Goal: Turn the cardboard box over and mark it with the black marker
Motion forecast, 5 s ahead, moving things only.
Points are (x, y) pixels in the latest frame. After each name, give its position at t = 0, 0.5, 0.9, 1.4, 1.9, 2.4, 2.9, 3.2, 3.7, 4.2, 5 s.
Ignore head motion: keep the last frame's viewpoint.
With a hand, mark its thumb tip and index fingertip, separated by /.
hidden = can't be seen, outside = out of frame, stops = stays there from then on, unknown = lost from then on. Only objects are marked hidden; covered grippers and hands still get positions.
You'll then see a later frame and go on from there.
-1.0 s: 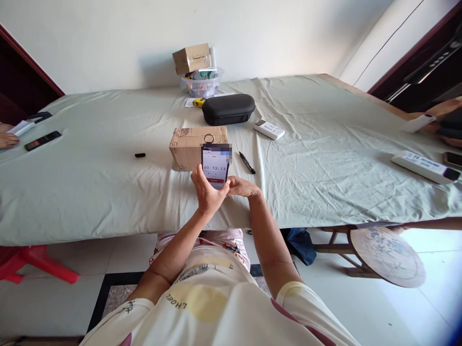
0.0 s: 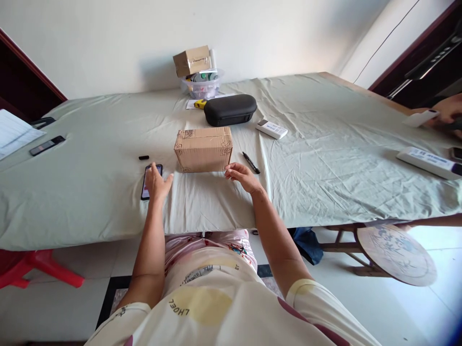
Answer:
cardboard box with doodled corners: (204, 150) (202, 150) (199, 149) (206, 150) (210, 149) (203, 148) (189, 146) (193, 146) (210, 156) (209, 153) (205, 153)
left hand: (172, 175)/(154, 162) (196, 167)/(176, 156) (191, 164)/(174, 158) (191, 166)/(177, 157) (188, 169)/(182, 157) (189, 166)/(167, 153) (187, 168)/(167, 150) (193, 173)/(175, 150) (205, 173)/(195, 155) (204, 170)/(206, 163) (195, 166)/(190, 157)
right hand: (226, 170)/(225, 170) (225, 175)/(226, 162) (223, 169)/(227, 160) (231, 164)/(236, 152) (245, 160)/(248, 149) (241, 160)/(240, 155) (227, 168)/(229, 155) (233, 164)/(232, 164) (230, 163)/(233, 153) (214, 173)/(210, 161) (226, 166)/(224, 160)

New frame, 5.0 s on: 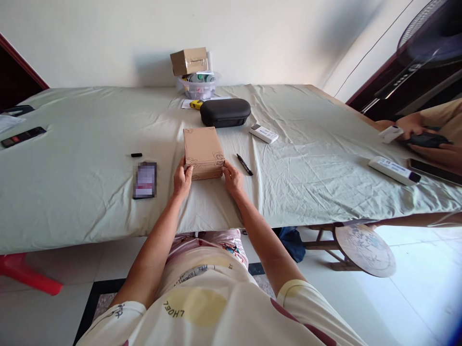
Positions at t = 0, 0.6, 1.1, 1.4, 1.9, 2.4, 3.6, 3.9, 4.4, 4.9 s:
left hand: (191, 166)/(186, 156) (197, 177)/(189, 169) (203, 177)/(191, 169) (200, 174)/(187, 167) (195, 174)/(181, 159) (192, 168)/(181, 155) (202, 172)/(193, 160) (196, 170)/(194, 163) (184, 166)/(184, 158) (187, 168)/(181, 161)
right hand: (221, 166)/(219, 161) (223, 174)/(219, 169) (208, 175)/(221, 166) (215, 174)/(219, 167) (214, 175)/(213, 175) (222, 171)/(220, 162) (215, 175)/(211, 160) (228, 168)/(231, 152) (226, 172)/(230, 156) (224, 175)/(225, 171)

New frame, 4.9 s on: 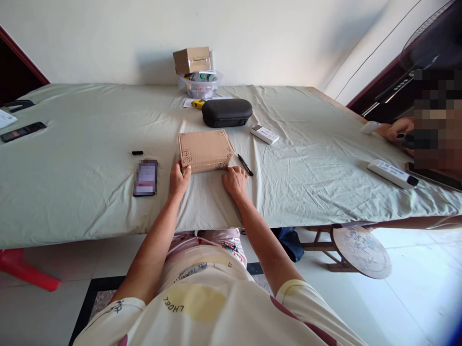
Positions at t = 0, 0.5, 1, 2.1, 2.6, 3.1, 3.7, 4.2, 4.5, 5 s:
left hand: (188, 166)/(182, 160) (203, 172)/(175, 155) (202, 171)/(174, 155) (187, 172)/(181, 156) (182, 168)/(184, 160) (183, 162)/(181, 171) (184, 162)/(184, 170) (185, 163)/(181, 160) (197, 168)/(193, 156) (201, 170)/(198, 158)
right hand: (224, 174)/(225, 171) (214, 171)/(226, 168) (218, 169)/(225, 171) (229, 170)/(229, 170) (230, 172)/(230, 169) (225, 176)/(226, 174) (207, 176)/(205, 161) (223, 166)/(228, 150) (227, 164)/(235, 149) (208, 176)/(200, 166)

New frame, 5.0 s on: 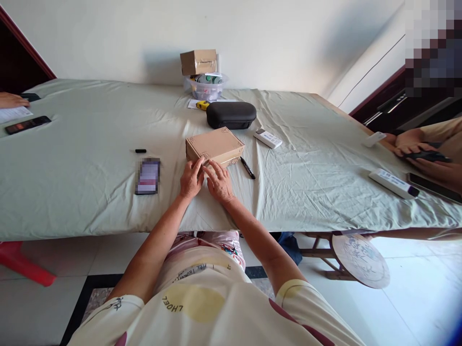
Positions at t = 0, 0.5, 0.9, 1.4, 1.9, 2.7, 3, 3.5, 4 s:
left hand: (203, 171)/(201, 158) (199, 168)/(197, 161) (190, 165)/(187, 157) (191, 166)/(187, 161) (196, 167)/(185, 159) (193, 159)/(183, 154) (186, 165)/(186, 164) (188, 168)/(187, 167) (194, 165)/(181, 156)
right hand: (210, 177)/(202, 167) (223, 170)/(222, 157) (232, 172)/(233, 162) (236, 167)/(240, 160) (234, 168)/(237, 163) (237, 158)/(235, 153) (236, 162)/(238, 151) (233, 172)/(232, 165) (232, 168)/(232, 164)

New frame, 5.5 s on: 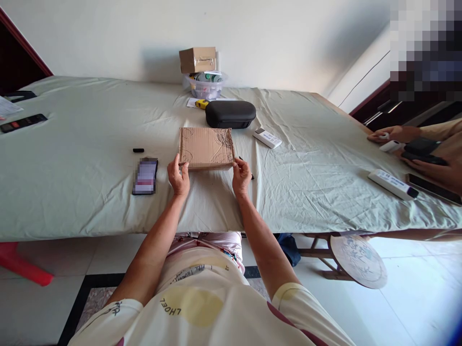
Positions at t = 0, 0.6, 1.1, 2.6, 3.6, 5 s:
left hand: (184, 162)/(179, 154) (184, 162)/(179, 153) (186, 164)/(181, 159) (182, 162)/(175, 159) (204, 170)/(178, 153) (191, 164)/(183, 156)
right hand: (235, 163)/(233, 161) (236, 163)/(233, 160) (234, 163)/(233, 156) (230, 167)/(230, 164) (220, 168)/(235, 153) (235, 168)/(237, 161)

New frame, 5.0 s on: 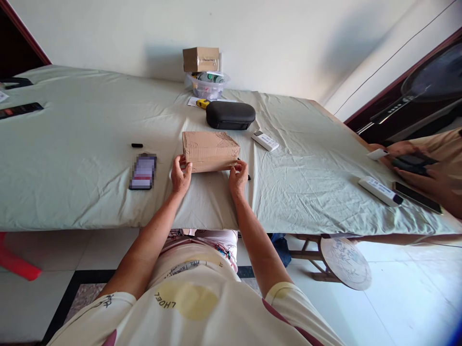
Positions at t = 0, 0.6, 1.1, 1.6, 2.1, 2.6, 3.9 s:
black marker: (248, 177) (248, 177) (248, 177) (241, 167) (243, 166) (220, 167) (201, 172)
right hand: (233, 167)/(235, 161) (230, 172)/(232, 165) (230, 171)/(232, 164) (238, 171)/(240, 163) (244, 171)/(244, 168) (236, 169)/(231, 159) (212, 172)/(209, 165)

